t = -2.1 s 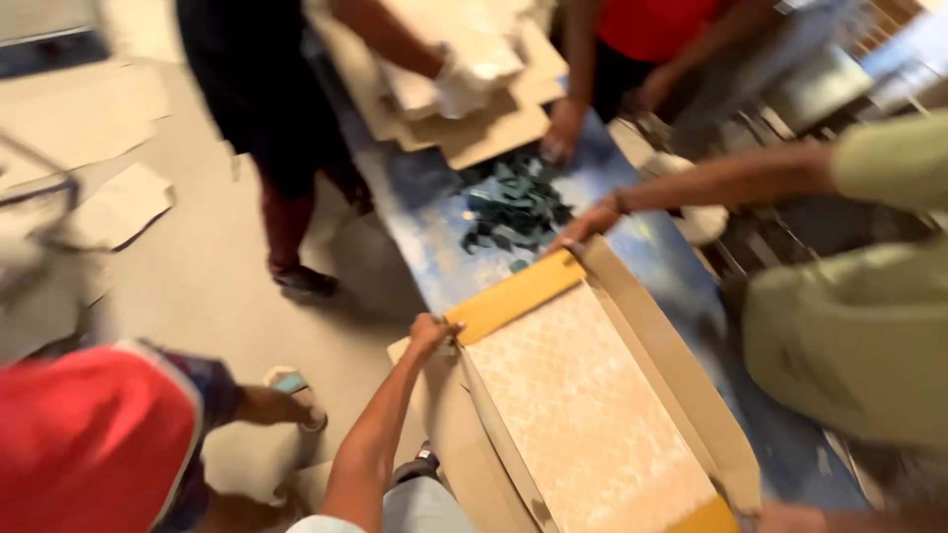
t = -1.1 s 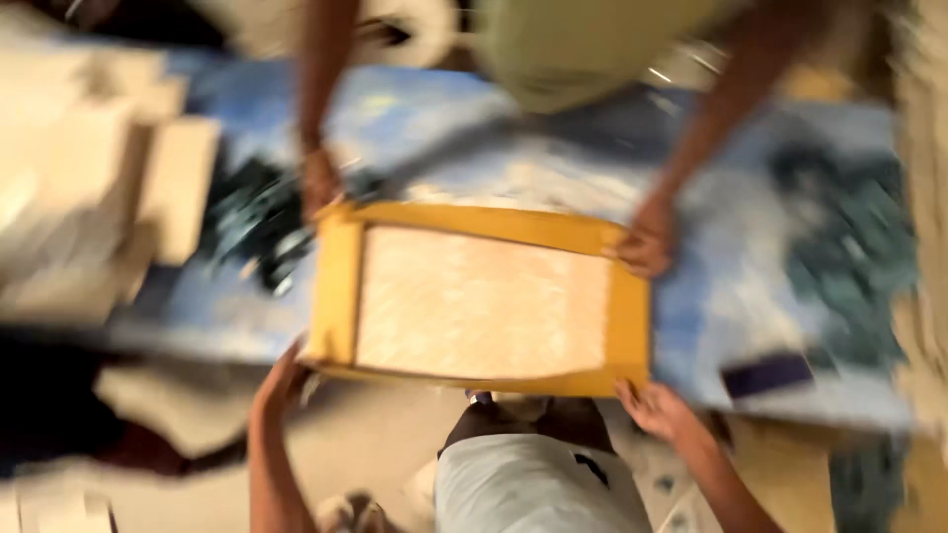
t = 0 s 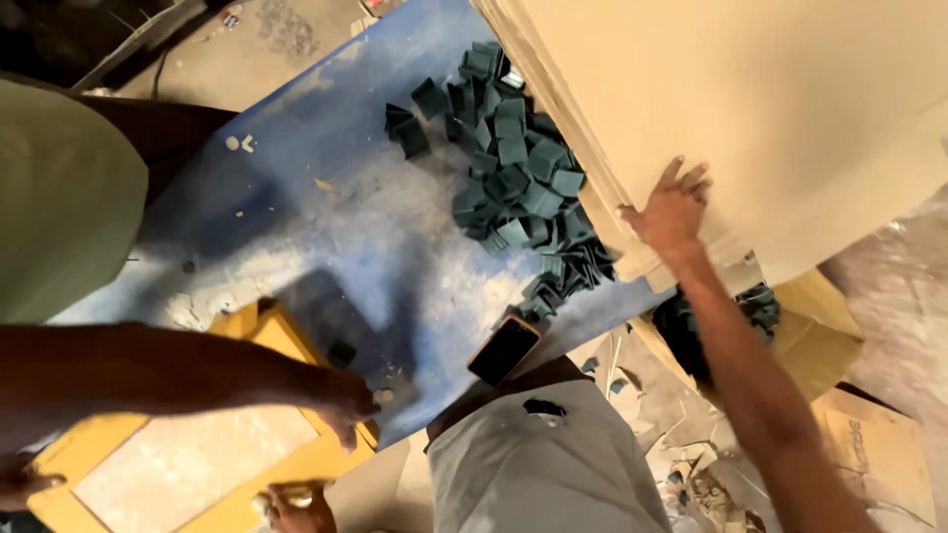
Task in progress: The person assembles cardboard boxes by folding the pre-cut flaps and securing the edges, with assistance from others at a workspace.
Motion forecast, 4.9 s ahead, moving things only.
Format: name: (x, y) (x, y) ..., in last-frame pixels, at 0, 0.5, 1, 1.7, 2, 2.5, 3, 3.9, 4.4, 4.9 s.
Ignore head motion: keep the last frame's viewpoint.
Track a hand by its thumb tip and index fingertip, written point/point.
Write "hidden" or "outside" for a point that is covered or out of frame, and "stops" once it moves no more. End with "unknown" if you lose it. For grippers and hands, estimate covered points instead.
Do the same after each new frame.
yellow and brown cardboard box: (200, 452) (63, 293) stops
yellow and brown cardboard box: (741, 111) (769, 149) (694, 149) (141, 428) (140, 482) (195, 446) (165, 478) (169, 433) stops
left hand: (316, 495)/(266, 492) (445, 408)/(427, 370) (454, 434)/(441, 386) outside outside (247, 524)/outside (235, 493)/(221, 521) (440, 502)/(425, 485) unknown
right hand: (617, 206)/(680, 155) (667, 248)/(674, 237) (627, 284)/(635, 295) outside outside (260, 523)/(234, 491) outside/(279, 516) (473, 325)/(453, 290) unknown

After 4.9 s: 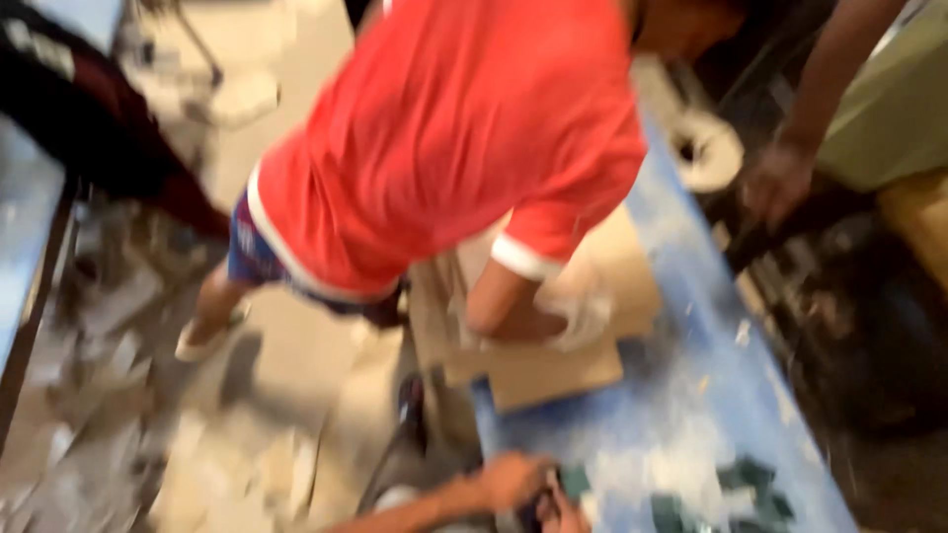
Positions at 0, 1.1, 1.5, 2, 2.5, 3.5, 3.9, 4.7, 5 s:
dark green plastic corner protector: hidden (456, 459) (442, 292) (448, 202) (449, 210) stops
dark green plastic corner protector: (572, 481) (530, 497) (543, 436) (542, 438) (536, 425) (535, 451) (532, 445) (531, 448) (545, 455)
left hand: (539, 475)/(550, 459) (450, 469)/(462, 465) (443, 290)/(437, 297) (448, 198)/(437, 204) (449, 206)/(440, 219) (455, 204)/(446, 221) (456, 205)/(446, 225) (455, 203)/(445, 212) (449, 206)/(446, 216)
right hand: (558, 495)/(563, 477) (531, 481)/(527, 470) (548, 438)/(546, 434) (545, 431)/(539, 436) (546, 422)/(539, 427) (683, 373)/(669, 381) (658, 372)/(639, 376) (667, 407)/(639, 409) (678, 410)/(659, 418)

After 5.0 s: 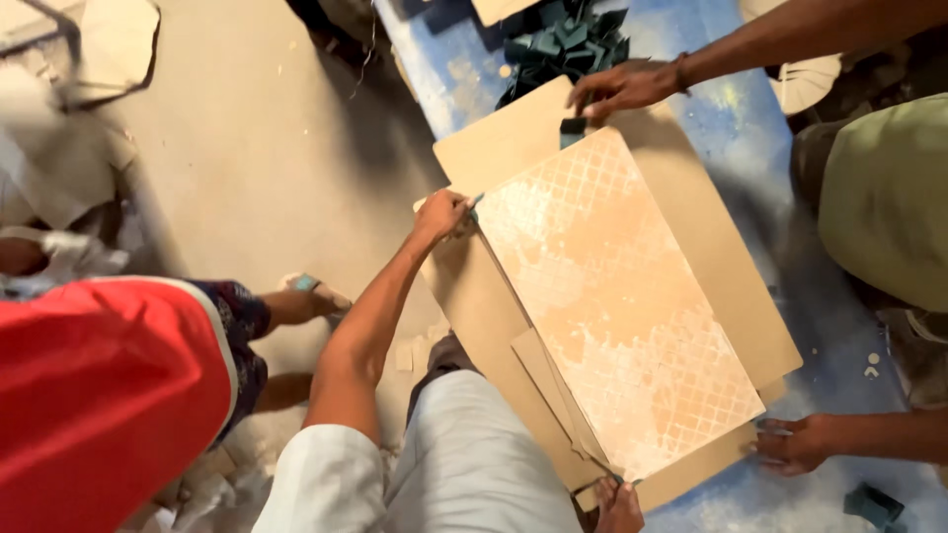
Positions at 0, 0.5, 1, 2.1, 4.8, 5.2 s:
yellow and brown cardboard box: (610, 303) (591, 308) (594, 294) (599, 254) (674, 364) (768, 457)
dark green plastic corner protector: (472, 209) (456, 210) (454, 208) (453, 181) hidden hidden
left hand: (472, 196)/(465, 206) (458, 207)/(437, 190) (461, 198)/(447, 187) (455, 171)/(440, 153) (464, 354)/(482, 341) (526, 366)/(549, 364)
right hand: (778, 439)/(755, 447) (741, 444)/(721, 446) (734, 410)/(726, 428) (726, 372)/(711, 390) (539, 426)/(541, 419) (591, 494)/(585, 478)

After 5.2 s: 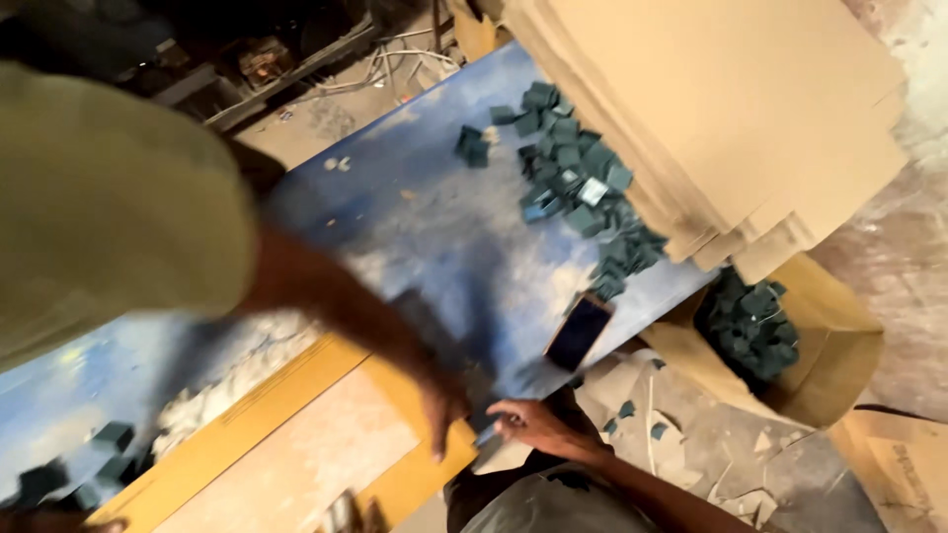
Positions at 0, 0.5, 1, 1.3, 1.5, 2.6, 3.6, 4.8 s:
yellow and brown cardboard box: (296, 459) (255, 140) (255, 140) (255, 140) (255, 140) hidden hidden hidden
yellow and brown cardboard box: (726, 104) (689, 113) (692, 99) (721, 94) (691, 112) outside (219, 486) (306, 505)
left hand: (388, 485)/(378, 470) (451, 406)/(414, 400) (524, 409)/(514, 398) (517, 378)/(503, 366) (569, 327)/(528, 296) outside outside (649, 420)/(629, 404)
right hand: (505, 414)/(499, 406) (660, 202)/(688, 162) (662, 206)/(668, 172) (685, 197)/(686, 201) (642, 281)/(635, 273) outside (588, 451)/(582, 439) (675, 224)/(673, 220)

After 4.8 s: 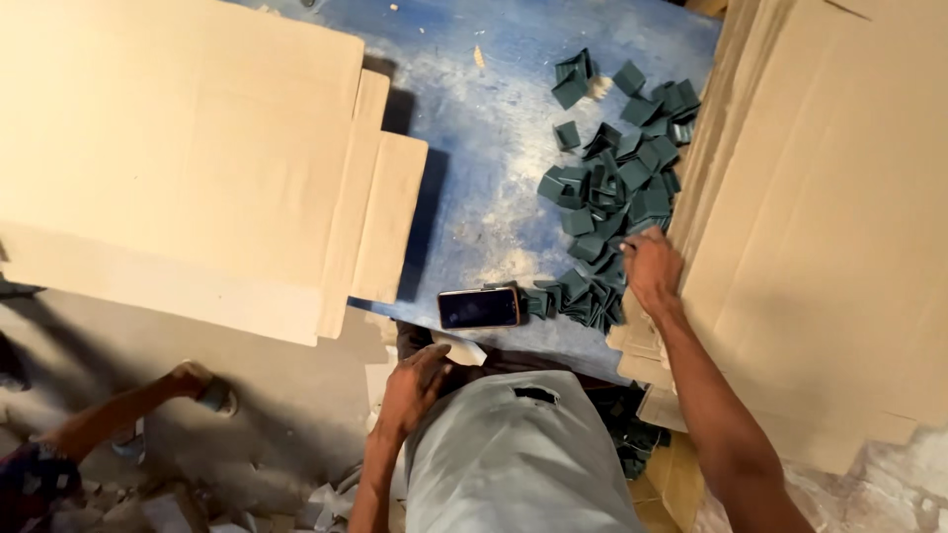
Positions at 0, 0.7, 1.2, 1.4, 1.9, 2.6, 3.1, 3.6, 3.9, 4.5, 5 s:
dark green plastic corner protector: hidden (495, 321) hidden hidden hidden hidden hidden (418, 389) hidden hidden hidden
dark green plastic corner protector: hidden (522, 320) (524, 368) (520, 367) (524, 350) hidden hidden hidden hidden hidden (503, 346)
left hand: (449, 368)/(448, 347) (491, 316)/(498, 329) (454, 393)/(446, 394) (461, 397)/(444, 400) (466, 405)/(457, 402) (409, 363)/(421, 384) (414, 363)/(413, 398) (404, 364)/(410, 397) (405, 357)/(409, 393) (401, 364)/(412, 396) (391, 392)/(396, 397)
right hand: (623, 247)/(627, 243) (517, 341)/(531, 331) (502, 359)/(501, 357) (492, 347)/(503, 351) (502, 362)/(523, 355) (500, 330)/(503, 327) (502, 328)/(509, 320) (505, 332)/(524, 328) (501, 340)/(520, 336) (487, 363)/(512, 363) (488, 337)/(485, 328)

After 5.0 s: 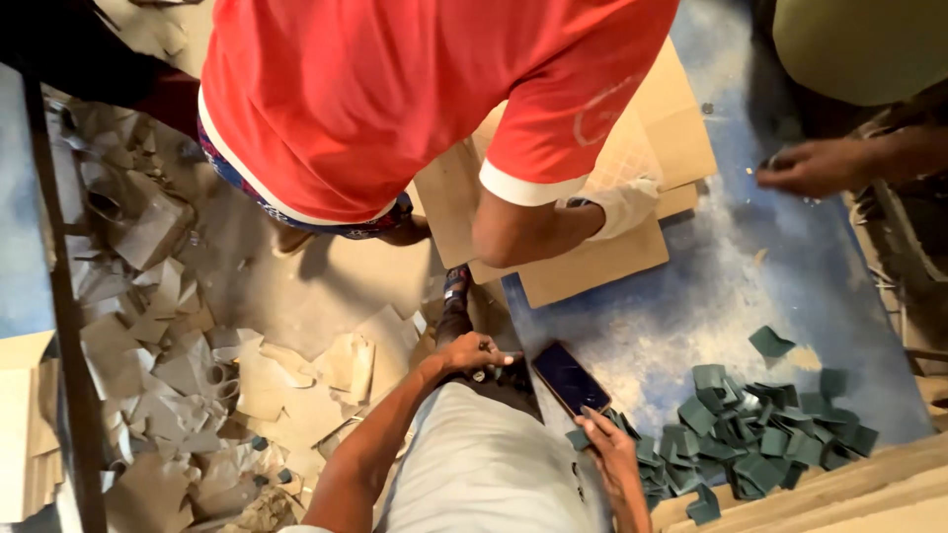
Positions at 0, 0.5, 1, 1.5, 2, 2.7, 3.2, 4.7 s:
yellow and brown cardboard box: (592, 178) (592, 178) (592, 178) (592, 178) (592, 178) (542, 88) (524, 98) (513, 56)
dark green plastic corner protector: hidden (446, 271) (428, 106) (442, 26) (472, 10) (443, 39) (438, 47) hidden
dark green plastic corner protector: (581, 438) (593, 356) (532, 273) (546, 281) (527, 296) (543, 293) hidden hidden
left hand: (507, 361)/(492, 362) (439, 278)/(438, 273) (433, 98)/(426, 106) (447, 16)/(447, 33) (476, 6)/(467, 16) (444, 31)/(446, 43) (434, 39)/(429, 16) (449, 19)/(437, 29)
right hand: (586, 422)/(582, 411) (603, 355)/(590, 345) (545, 262)/(541, 268) (571, 269)/(555, 278) (550, 285)/(535, 293) (564, 279)/(554, 289) (729, 200)/(717, 214) (624, 201)/(629, 197)

